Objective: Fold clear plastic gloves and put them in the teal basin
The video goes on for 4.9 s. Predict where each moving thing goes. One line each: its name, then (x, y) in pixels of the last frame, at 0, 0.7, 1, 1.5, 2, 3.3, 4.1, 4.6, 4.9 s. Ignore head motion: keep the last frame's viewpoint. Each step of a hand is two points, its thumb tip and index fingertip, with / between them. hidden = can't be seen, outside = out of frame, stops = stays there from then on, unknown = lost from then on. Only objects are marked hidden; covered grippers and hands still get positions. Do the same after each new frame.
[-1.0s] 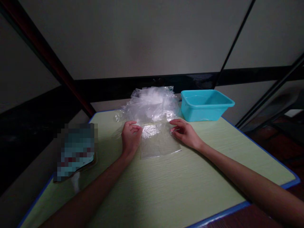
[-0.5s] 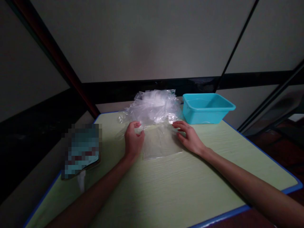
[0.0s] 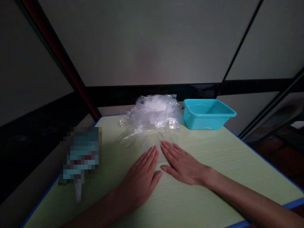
clear plastic glove: (161, 151) (161, 149) (162, 149) (161, 149) (162, 150) (163, 168) (170, 156) (171, 158) (170, 161)
left hand: (160, 173)/(160, 154) (145, 169)/(150, 151) (146, 169)/(150, 156) (147, 169)/(151, 156) (147, 165)/(152, 159) unknown
right hand: (163, 169)/(160, 147) (183, 165)/(180, 160) (182, 158)/(186, 161) (181, 157)/(176, 157) (180, 153)/(178, 155) (176, 144)/(179, 146) (188, 156)/(191, 156) (196, 164)/(201, 166) (186, 145)/(185, 148)

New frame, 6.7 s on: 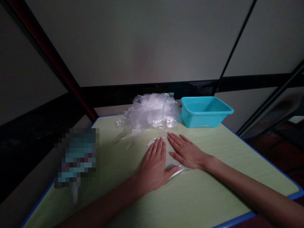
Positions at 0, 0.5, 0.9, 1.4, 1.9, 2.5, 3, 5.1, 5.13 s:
left hand: (180, 167)/(166, 142) (158, 168)/(150, 146) (158, 180)/(160, 150) (158, 191)/(163, 159) (171, 215)/(179, 173) (155, 185)/(164, 166) (148, 157)/(150, 155) (147, 156)/(148, 156) (147, 156)/(148, 156)
right hand: (170, 154)/(167, 138) (170, 154)/(167, 138) (176, 147)/(170, 133) (173, 155)/(167, 140) (173, 156)/(167, 140) (180, 146)/(173, 137) (194, 169)/(198, 172) unknown

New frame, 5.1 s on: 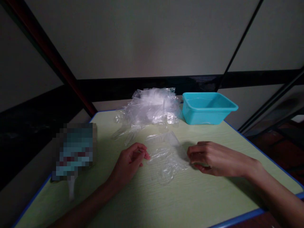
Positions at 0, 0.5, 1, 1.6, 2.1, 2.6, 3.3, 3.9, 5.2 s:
clear plastic glove: (166, 156) (166, 156) (165, 157) (165, 156) (164, 149) (162, 143) (161, 143) (162, 143) (160, 143)
left hand: (146, 152)/(146, 152) (146, 152)/(147, 152) (147, 152)/(147, 152) (145, 152)/(145, 152) (145, 151)/(144, 150) (143, 147)/(140, 144) (142, 140)/(144, 136) (149, 143)/(153, 135) (153, 144)/(154, 132)

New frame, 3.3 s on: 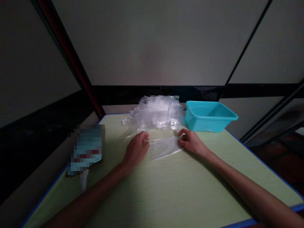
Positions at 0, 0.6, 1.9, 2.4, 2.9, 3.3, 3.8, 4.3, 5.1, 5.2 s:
clear plastic glove: (165, 147) (166, 147) (164, 147) (167, 147) (167, 147) (163, 148) (165, 148) (169, 152) (167, 153) (167, 153)
left hand: (147, 144)/(149, 140) (153, 147)/(158, 139) (158, 147)/(158, 136) (181, 152)/(171, 137) (175, 156)/(165, 139) (163, 152)/(157, 139) (153, 144)/(156, 137) (155, 147)/(161, 145) (176, 198)/(185, 170) (176, 198)/(184, 170)
right hand: (180, 142)/(177, 138) (180, 142)/(177, 138) (172, 150)/(169, 137) (172, 152)/(167, 138) (171, 151)/(167, 138) (170, 151)/(168, 138) (179, 138)/(173, 129) (183, 142)/(179, 140) (187, 160)/(187, 158) (187, 160)/(188, 158)

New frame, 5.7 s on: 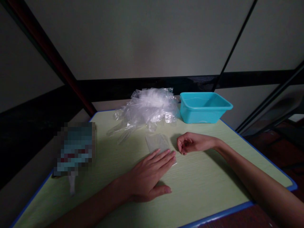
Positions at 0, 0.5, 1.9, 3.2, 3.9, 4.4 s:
clear plastic glove: (160, 146) (158, 146) (157, 150) (161, 153) stops
left hand: (172, 194)/(179, 162) (172, 194)/(179, 164) (176, 203)/(181, 165) (148, 171)/(160, 166) stops
right hand: (183, 155)/(182, 154) (173, 153)/(169, 152) unknown

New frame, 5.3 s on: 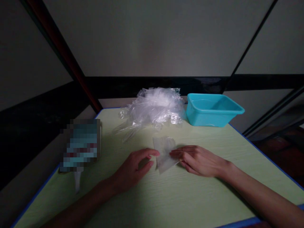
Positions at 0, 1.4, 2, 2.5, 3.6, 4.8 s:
clear plastic glove: (164, 154) (165, 145) (163, 145) (160, 147) (162, 148) (162, 147)
left hand: (152, 161)/(160, 156) (151, 145)/(147, 144) (151, 146)/(147, 145) (151, 149)/(150, 145) (163, 171)/(163, 146) (160, 167)/(162, 142)
right hand: (180, 161)/(176, 163) (170, 139)/(172, 133) (168, 140)/(165, 134) (157, 170)/(156, 140) (159, 167)/(158, 140) (161, 167)/(161, 138)

